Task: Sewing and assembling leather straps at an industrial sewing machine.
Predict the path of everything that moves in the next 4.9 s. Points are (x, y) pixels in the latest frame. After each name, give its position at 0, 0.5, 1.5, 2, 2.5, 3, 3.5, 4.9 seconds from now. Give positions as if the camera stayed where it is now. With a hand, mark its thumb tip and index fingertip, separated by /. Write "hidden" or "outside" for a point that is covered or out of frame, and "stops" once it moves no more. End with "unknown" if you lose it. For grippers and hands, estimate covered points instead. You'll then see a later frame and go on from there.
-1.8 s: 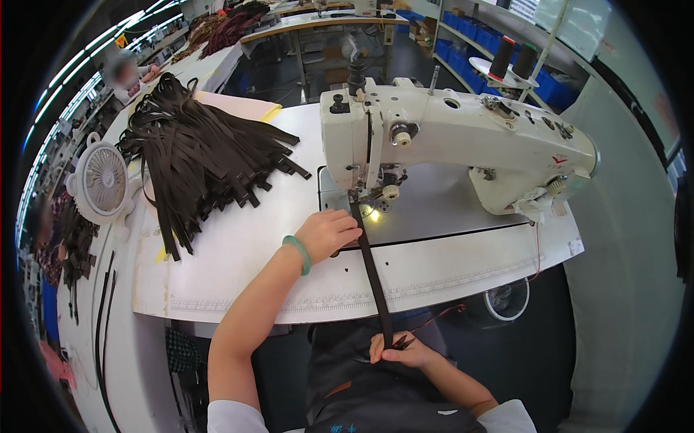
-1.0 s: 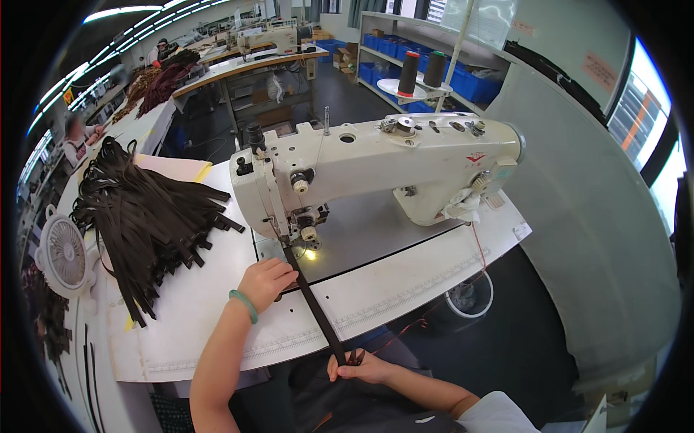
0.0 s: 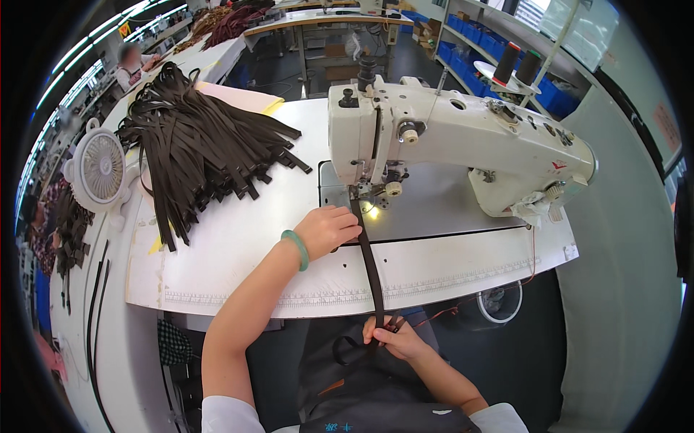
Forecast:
dark brown leather strap: (370, 265) (368, 261) (369, 261) (367, 256) (366, 247) (364, 237) (357, 217) (354, 203)
thread snips on a red string: (394, 326) (395, 329) (397, 345) (394, 327) (398, 336) (397, 263) (382, 252) (370, 239)
left hand: (350, 236)/(355, 231) (347, 235)/(355, 231) (347, 236)/(357, 230) (346, 236)/(354, 231) (346, 237)/(356, 230) (346, 240)/(355, 233) (345, 236)/(357, 229) (349, 222)/(350, 213)
right hand: (374, 333)/(368, 336) (377, 336)/(370, 342) (385, 354)/(373, 357) (382, 335)/(365, 336) (377, 344)/(371, 341) (395, 261)/(378, 244) (387, 251)/(370, 241) (380, 228)/(368, 221)

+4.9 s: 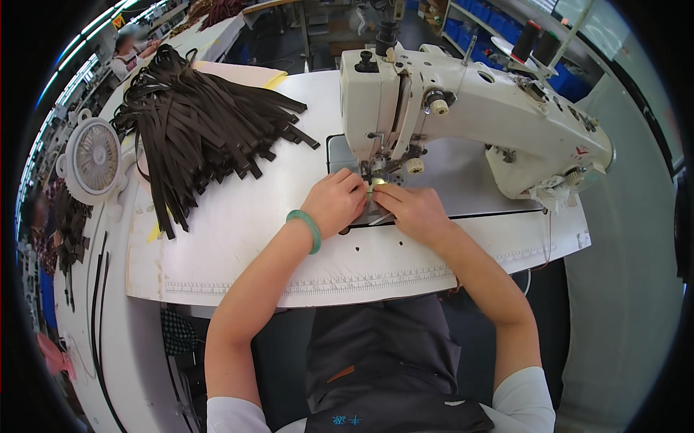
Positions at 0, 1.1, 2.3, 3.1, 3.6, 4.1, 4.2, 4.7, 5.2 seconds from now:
dark brown leather strap: (367, 180) (359, 164) (304, 136) (302, 135) (301, 137) (301, 138) (306, 136) (310, 144) (300, 192)
thread snips on a red string: (383, 219) hidden (604, 190) (603, 183) (605, 180) (601, 181) (605, 181) hidden hidden
left hand: (361, 201)/(362, 191) (354, 166)/(360, 160) (351, 185)/(363, 180) (347, 190)/(359, 183) (346, 188)/(358, 180) (345, 187)/(358, 180) (347, 185)/(360, 178) (349, 186)/(357, 179) (372, 225)/(374, 218)
right hand: (394, 208)/(382, 199) (616, 139)/(619, 138) (609, 152)/(605, 161) (611, 147)/(609, 153) (615, 148)/(612, 149) (618, 151)/(613, 152) (617, 144)/(615, 146) (607, 164)/(601, 164) (612, 185)/(605, 182)

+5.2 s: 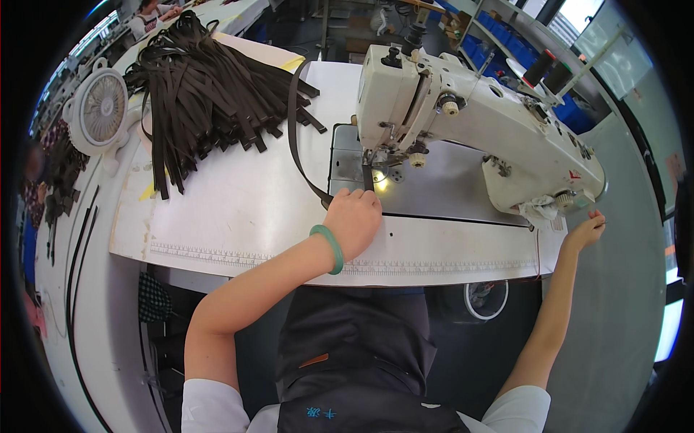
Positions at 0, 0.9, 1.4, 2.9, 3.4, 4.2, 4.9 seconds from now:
dark brown leather strap: (301, 173) (308, 284) (375, 278) (377, 248) (375, 243) (372, 238) (373, 218)
dark brown leather strap: hidden hidden hidden (118, 149) (200, 198) (261, 324) (253, 307)
thread snips on a red string: hidden (382, 239) (388, 251) stops
left hand: (366, 216)/(369, 209) (368, 318)/(373, 299) (355, 336)/(353, 332) (117, 229)/(109, 224) (258, 330)/(259, 322) (257, 333)/(265, 329) (259, 339)/(268, 332)
right hand: (601, 215)/(594, 212) (375, 233)/(368, 222) (381, 246)/(374, 238) stops

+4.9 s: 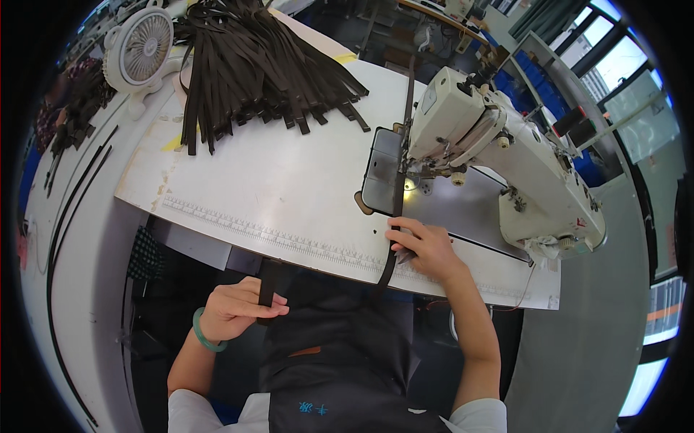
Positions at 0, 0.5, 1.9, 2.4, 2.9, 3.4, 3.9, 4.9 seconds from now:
dark brown leather strap: (396, 222) (396, 212) (406, 212) (405, 203) (405, 199) (408, 189) (408, 179) (403, 161)
dark brown leather strap: (268, 284) (331, 265) (350, 247) (350, 249) (350, 250) (351, 250) (352, 250) (354, 239)
thread snips on a red string: (404, 257) (401, 256) (400, 252) (400, 250) (402, 249) (402, 250) (405, 225) (605, 238)
left hand: (266, 318)/(280, 311) (335, 246)/(365, 237) (386, 215)/(392, 195) (385, 215)/(392, 195) (385, 215)/(391, 194) (385, 214)/(389, 197) (381, 199)/(390, 196) (387, 174)/(393, 159)
right hand: (399, 246)/(392, 238) (398, 248)/(390, 238) (398, 243)/(396, 232) (406, 244)/(398, 230) (407, 243)/(398, 228) (405, 244)/(398, 231) (412, 222)/(402, 207) (612, 234)/(613, 234)

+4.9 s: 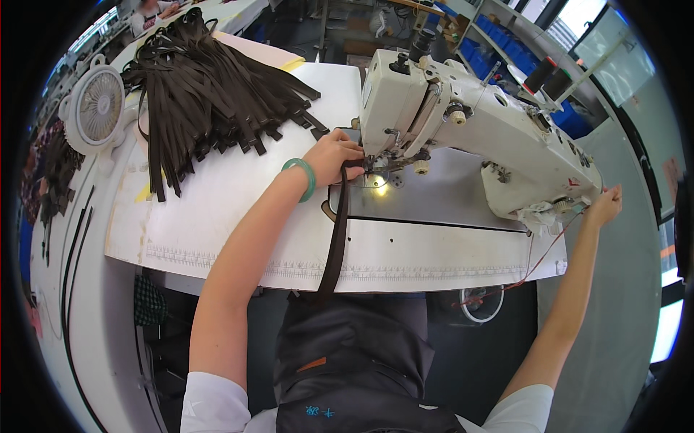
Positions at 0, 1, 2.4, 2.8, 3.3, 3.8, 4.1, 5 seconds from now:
dark brown leather strap: (365, 159) (361, 150) (336, 89) (357, 95) stops
dark brown leather strap: (337, 247) (337, 243) (339, 232) (330, 249) (357, 257) (360, 251) stops
thread snips on a red string: (603, 192) hidden hidden hidden hidden hidden (578, 224) (581, 226)
left hand: (356, 174)/(359, 157) (357, 172)/(361, 159) (342, 147)/(350, 133) (338, 179)/(343, 149) (355, 205)/(363, 183) (354, 199)/(366, 178) stops
right hand: (609, 186)/(610, 185) (594, 203)/(588, 201) (599, 186)/(597, 190) (591, 205)/(585, 199) (604, 186)/(603, 189) (598, 202)/(593, 199) (599, 199)/(593, 199) (592, 208)/(585, 205)

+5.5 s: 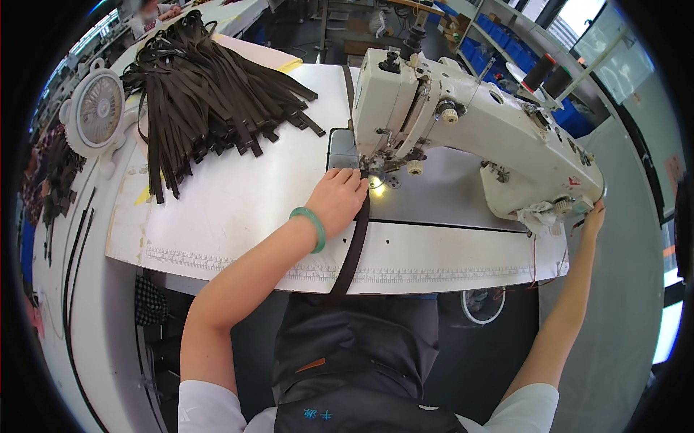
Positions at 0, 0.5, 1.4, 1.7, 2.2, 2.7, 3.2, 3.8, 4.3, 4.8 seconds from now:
dark brown leather strap: (349, 92) (349, 92) (349, 94) (321, 94) (293, 108) (296, 315) (307, 361) (288, 367) (244, 303) (221, 303)
dark brown leather strap: (354, 254) (365, 259) (356, 277) stops
thread snips on a red string: (579, 223) (575, 227) (417, 225) (350, 191) (339, 193) (334, 308) (333, 320) (332, 309) (288, 324) (297, 303)
left hand: (345, 200)/(360, 180) (348, 217)/(349, 216) (350, 126)/(343, 118) (329, 132)/(325, 131) (307, 164)/(304, 160) (312, 372)/(318, 360) (320, 383)/(318, 364) (310, 369)/(313, 356) (273, 357)/(278, 355) (271, 361)/(279, 354)
right hand: (595, 196)/(588, 195) (575, 215)/(567, 210) (415, 235)/(414, 223) (359, 187)/(341, 190) (338, 203)/(329, 206) (306, 321)/(308, 324) (308, 330)/(306, 327) (306, 315)/(302, 315) (268, 331)/(271, 335) (272, 309)/(278, 320)

